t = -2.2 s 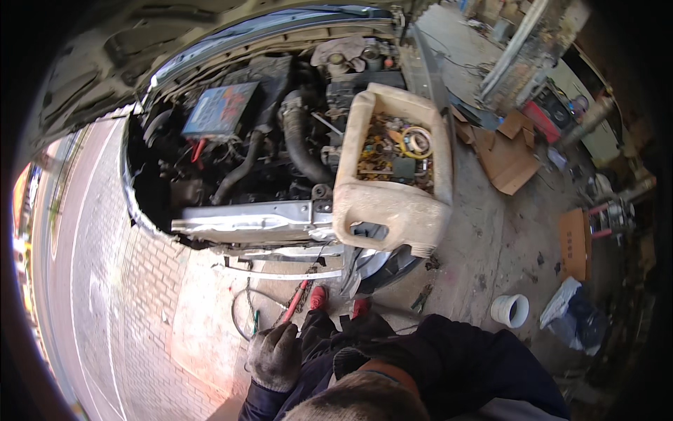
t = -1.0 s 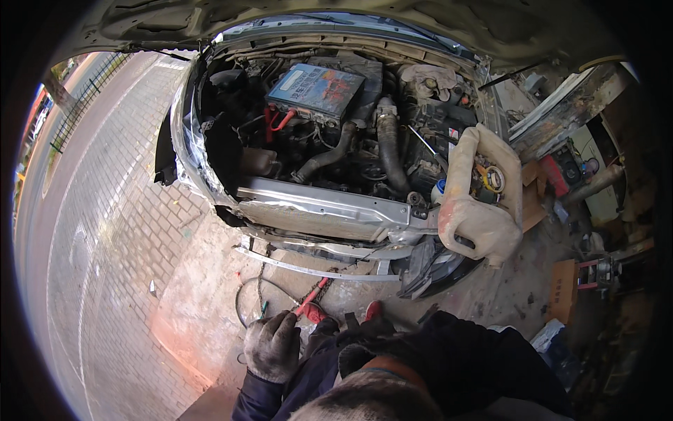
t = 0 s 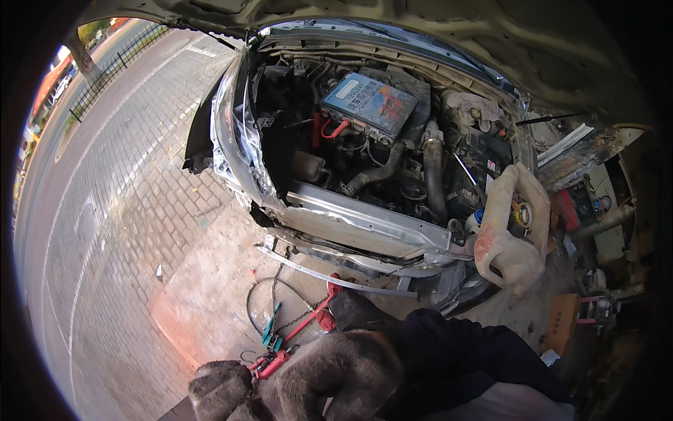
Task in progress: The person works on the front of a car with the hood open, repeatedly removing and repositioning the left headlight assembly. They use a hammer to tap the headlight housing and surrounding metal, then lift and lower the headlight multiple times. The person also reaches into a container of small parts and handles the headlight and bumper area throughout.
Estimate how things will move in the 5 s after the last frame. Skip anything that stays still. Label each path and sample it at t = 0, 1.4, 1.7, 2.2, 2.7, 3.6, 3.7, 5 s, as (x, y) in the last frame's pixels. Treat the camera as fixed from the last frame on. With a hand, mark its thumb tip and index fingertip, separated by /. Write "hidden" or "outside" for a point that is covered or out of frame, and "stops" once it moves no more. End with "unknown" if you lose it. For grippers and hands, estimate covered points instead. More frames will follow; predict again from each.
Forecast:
plastic-wrapped headlight assembly: (240, 137) (240, 137) (240, 137) (240, 137) (244, 119) (248, 132) (248, 133) (247, 105)
long screwdriver-like metal tool: (470, 177) (467, 175) (456, 185) (434, 205) (395, 238) (282, 259) (282, 260) (247, 212)
left hand: (273, 414)/(252, 401) (190, 174)/(187, 165) (175, 168)/(176, 166) (211, 154)/(211, 152) (222, 150)/(222, 147) (218, 144)/(220, 142) (217, 143)/(220, 142) (227, 146)/(224, 147)
right hand: outside (471, 191)/(479, 186) (488, 193)/(495, 187) (503, 182)/(508, 173) (392, 255)/(400, 250) (278, 272)/(283, 267) (279, 272)/(284, 268) (247, 239)/(242, 240)

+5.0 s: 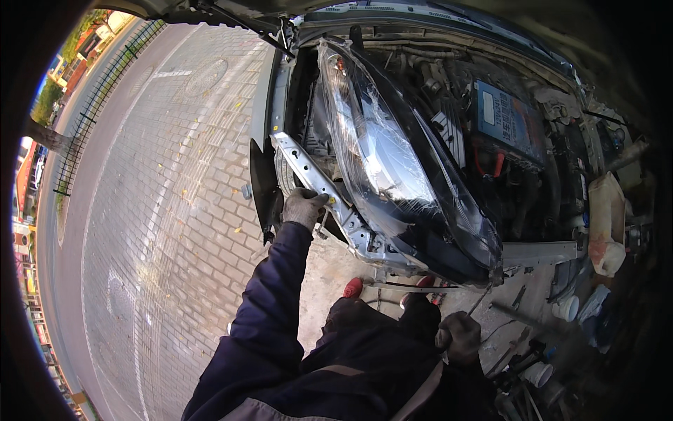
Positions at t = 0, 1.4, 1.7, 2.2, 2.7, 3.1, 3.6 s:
long screwdriver-like metal tool: (471, 309) (399, 137) (401, 153) (404, 146) (397, 147) (396, 159) hidden
left hand: (322, 197)/(314, 196) (327, 195)/(338, 192) (326, 197)/(337, 195) (325, 197)/(336, 195) (323, 199)/(338, 198) (321, 199)/(334, 197) (329, 197)/(332, 201)
right hand: (445, 323)/(444, 327) (317, 160)/(323, 183) (316, 169)/(322, 187) (315, 165)/(321, 180) (315, 169)/(321, 185) (319, 173)/(328, 190) (415, 310)/(411, 327)

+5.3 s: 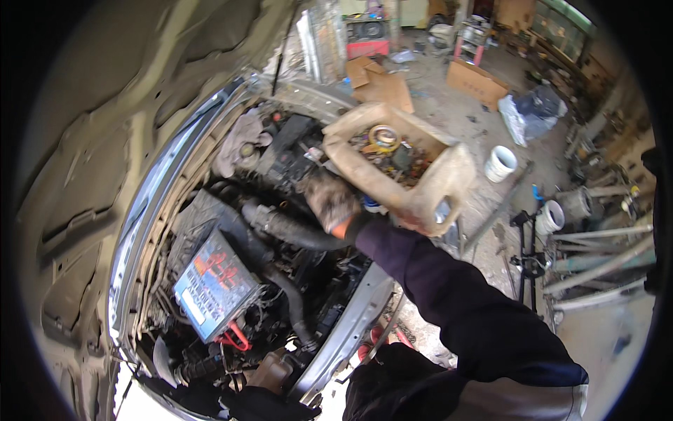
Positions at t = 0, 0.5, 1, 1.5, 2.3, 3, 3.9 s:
left hand: (254, 360)/(265, 364) (296, 376)/(294, 381) (424, 336)/(413, 336) (485, 237)/(477, 238) (464, 115)/(458, 114) (445, 120)/(441, 127) (423, 69)/(418, 72)
right hand: (319, 198)/(316, 188) (463, 338)/(463, 337) (513, 315)/(513, 315) (504, 319)/(504, 324) (514, 212)/(513, 216) (515, 151)/(515, 153) (482, 91)/(482, 92)

